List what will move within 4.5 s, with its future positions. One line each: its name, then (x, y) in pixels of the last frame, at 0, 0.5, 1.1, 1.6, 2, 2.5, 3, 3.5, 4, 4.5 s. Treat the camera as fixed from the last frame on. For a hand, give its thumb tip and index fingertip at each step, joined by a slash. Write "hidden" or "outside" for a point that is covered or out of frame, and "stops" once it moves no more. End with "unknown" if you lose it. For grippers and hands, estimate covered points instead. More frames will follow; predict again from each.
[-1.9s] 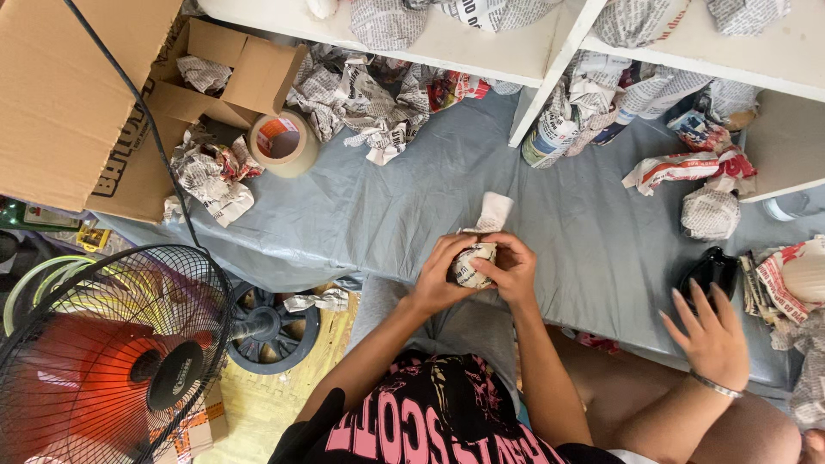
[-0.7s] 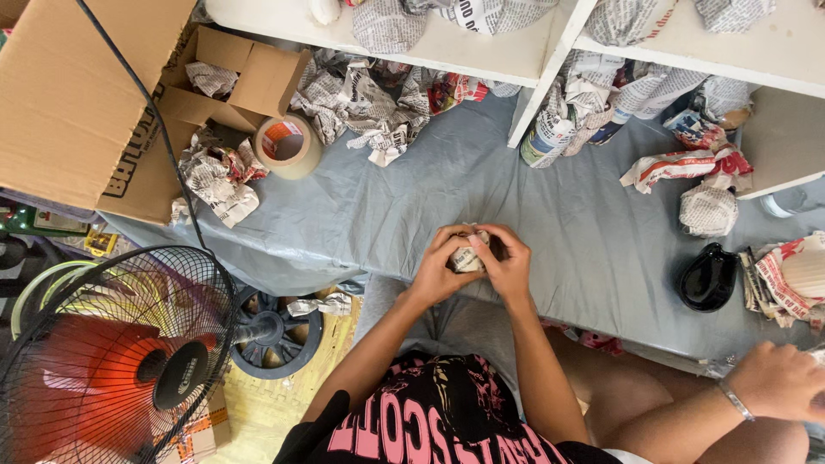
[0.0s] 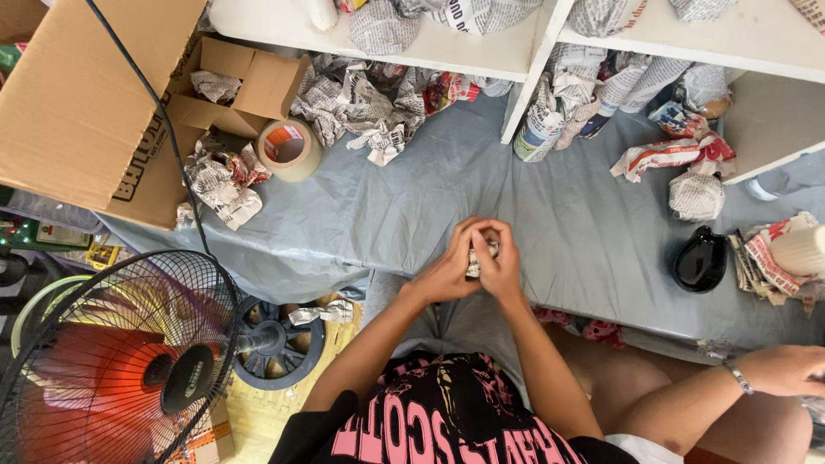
round newspaper-wrapped bundle: (478, 259) (490, 251) (461, 226) outside hidden hidden hidden hidden hidden hidden
newspaper sheet wrapping a small item: (384, 125) (384, 125) (384, 125) (384, 125) (384, 125) (407, 129) (417, 150) (439, 191) (445, 216) (412, 192)
left hand: (485, 278)/(482, 222) (492, 274)/(491, 234) (474, 242)/(452, 209) outside unknown
right hand: (477, 237)/(482, 226) (509, 221)/(510, 214) (484, 241)/(481, 226) (463, 167)/(464, 135) (430, 216)/(427, 204) (425, 172)/(444, 140) (415, 156)/(427, 126) (459, 203)/(463, 168) (455, 238)/(481, 187) (496, 251)/(521, 202)

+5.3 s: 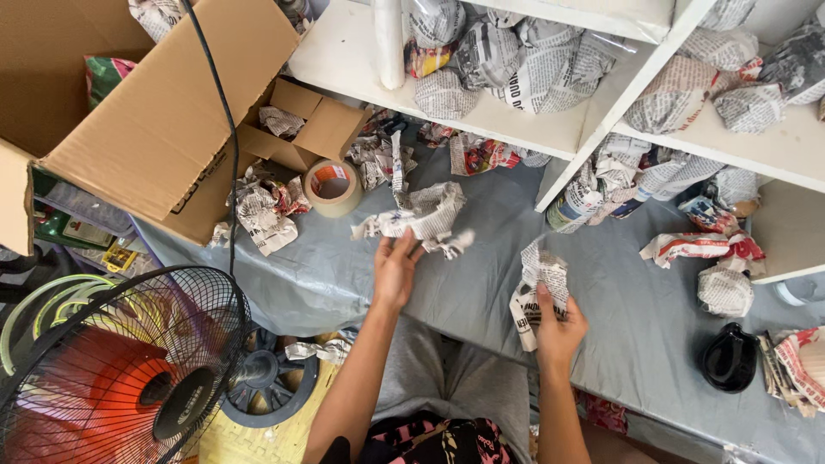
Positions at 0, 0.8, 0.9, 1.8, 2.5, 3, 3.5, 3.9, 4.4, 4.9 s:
newspaper sheet wrapping a small item: (419, 217) (456, 277) (461, 275) (464, 291) (467, 290) (479, 303) (482, 307) (480, 305) (485, 306) (481, 314)
torn newspaper strip: (540, 290) (539, 258) stops
left hand: (405, 233)/(404, 222) (471, 328)/(468, 282) (437, 330)/(460, 289) (436, 303)/(445, 284) (460, 299)/(462, 286) (457, 308)/(468, 292) (455, 308)/(472, 287) (448, 317)/(472, 289) (459, 331)/(478, 289) (435, 319)/(455, 299)
right hand: (543, 289)/(545, 286) (479, 286)/(484, 267) (481, 286)/(483, 273) (502, 282)/(504, 281) (478, 300)/(486, 271) (493, 281)/(492, 283) (508, 274)/(503, 279) (490, 286)/(492, 277) (508, 272)/(505, 272) (497, 281)/(517, 256)

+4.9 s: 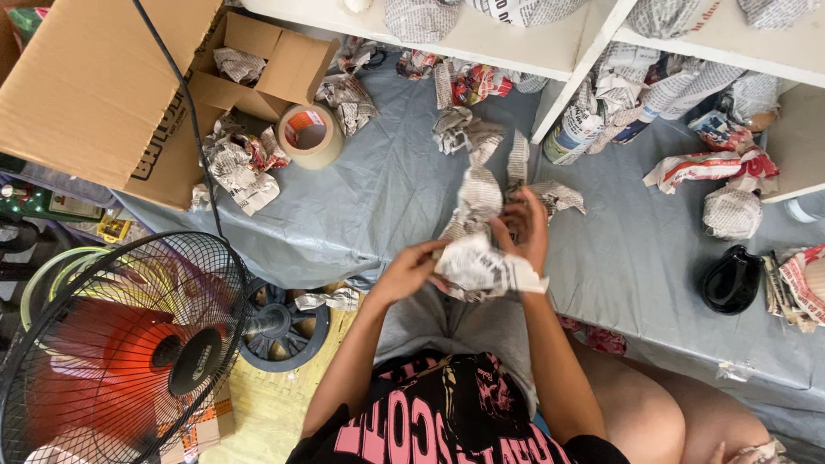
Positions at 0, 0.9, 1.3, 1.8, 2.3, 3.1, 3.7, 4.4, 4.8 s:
newspaper sheet wrapping a small item: (480, 255) (490, 225) (491, 225) (475, 218) (461, 206) (414, 192) (413, 205) (459, 213) (459, 225)
torn newspaper strip: (556, 197) (556, 197) (556, 197) (556, 197) (556, 197) (556, 197) (559, 230) (565, 226) (565, 226)
left hand: (434, 264)/(454, 242) (465, 273)/(459, 243) (456, 247)/(433, 248) (458, 254)/(447, 214) (451, 208)/(452, 205) (382, 176)/(387, 165) (404, 203)/(403, 190) (439, 207)/(426, 179) (450, 272)/(461, 228)
right hand: (494, 222)/(514, 194) (491, 255)/(488, 249) (495, 256)/(519, 214) (480, 251)/(488, 231) (491, 254)/(497, 238) (547, 243)/(546, 228) (515, 236)/(532, 231) (462, 273)/(459, 234) (464, 234)/(471, 213)

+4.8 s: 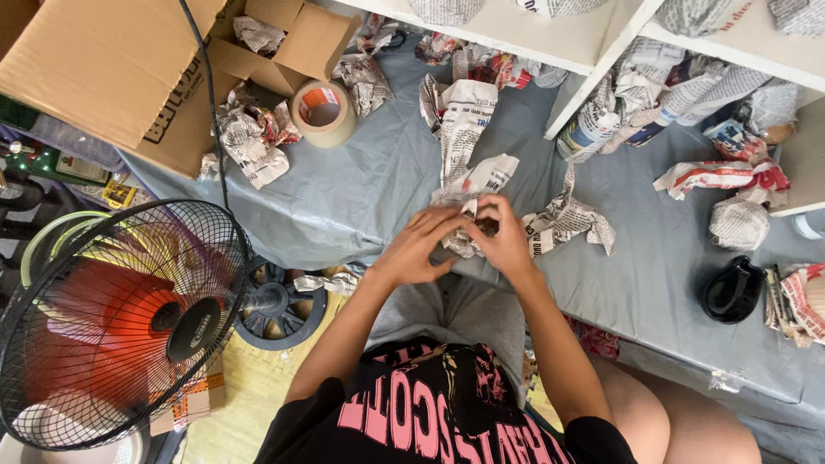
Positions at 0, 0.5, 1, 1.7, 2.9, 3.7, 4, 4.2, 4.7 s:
newspaper sheet wrapping a small item: (464, 217) (467, 219) (463, 207) (458, 219) (461, 206) (460, 208) (453, 214) (447, 213) (442, 228)
crumpled white newspaper scrap: hidden hidden hidden hidden hidden hidden (432, 167) (430, 167) (391, 133)
left hand: (452, 262)/(466, 219) (450, 230)/(450, 225) (448, 208)/(433, 209) (447, 218)/(436, 212) (447, 193)/(451, 172) (455, 206)/(454, 177) (445, 186)/(448, 171) (440, 178)/(440, 171) (390, 125)/(398, 122)
right hand: (468, 227)/(477, 206) (467, 241)/(471, 220) (466, 228)/(477, 206) (472, 216)/(484, 204) (461, 230)/(464, 212) (468, 233)/(460, 211) (469, 236)/(456, 219) (466, 237)/(457, 221) (467, 247)/(452, 230)

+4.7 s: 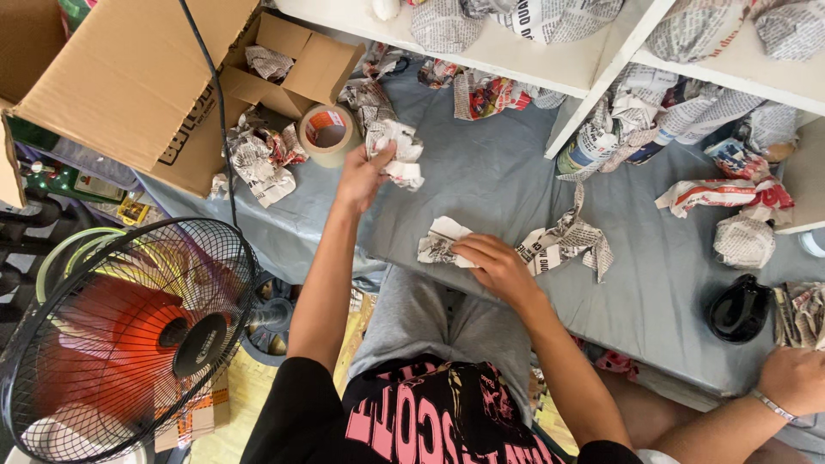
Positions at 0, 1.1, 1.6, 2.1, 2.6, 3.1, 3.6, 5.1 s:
newspaper sheet wrapping a small item: (446, 245) (451, 240) (454, 240) (448, 240) (461, 241) (469, 223) (461, 227) (477, 230)
crumpled white newspaper scrap: (396, 152) (370, 105) stops
left hand: (394, 144)/(403, 141) (446, 228)/(457, 213) (456, 264)/(459, 239) (447, 265)/(455, 243) (453, 246)/(439, 216) (461, 228)/(453, 198) (464, 256)/(469, 217) (470, 249)/(477, 218)
right hand: (471, 263)/(455, 247) (468, 265)/(462, 262) (471, 250)/(469, 250) (465, 256)/(465, 236) (462, 260)/(469, 235) (477, 243)/(491, 204) (478, 245)/(478, 212) (486, 235)/(488, 217)

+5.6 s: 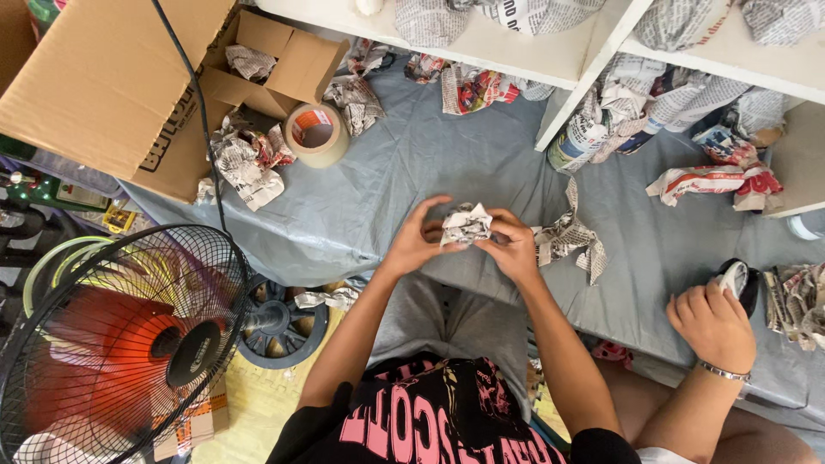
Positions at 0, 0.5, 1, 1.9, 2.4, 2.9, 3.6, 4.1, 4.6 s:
newspaper sheet wrapping a small item: (465, 227) (468, 215) (461, 217) (320, 104) hidden hidden hidden hidden hidden
crumpled newspaper with red print: (250, 162) (250, 162) (250, 162) (250, 162) (250, 162) (237, 153) (262, 160) (260, 163) (273, 180)
left hand: (459, 246)/(448, 199) (464, 218)/(461, 200) (453, 220)/(448, 194) (286, 124)/(317, 114) (354, 185)/(342, 176) (298, 169)/(259, 158) (296, 188)/(274, 165) (267, 201)/(252, 190) (274, 217)/(263, 208)
right hand: (475, 241)/(478, 227) (472, 238)/(478, 221) (469, 227)/(470, 222) (343, 118)/(344, 110) (316, 89)/(300, 86) (303, 171)/(274, 158) (305, 192)/(267, 152) (298, 181)/(290, 167) (319, 198)/(296, 159)

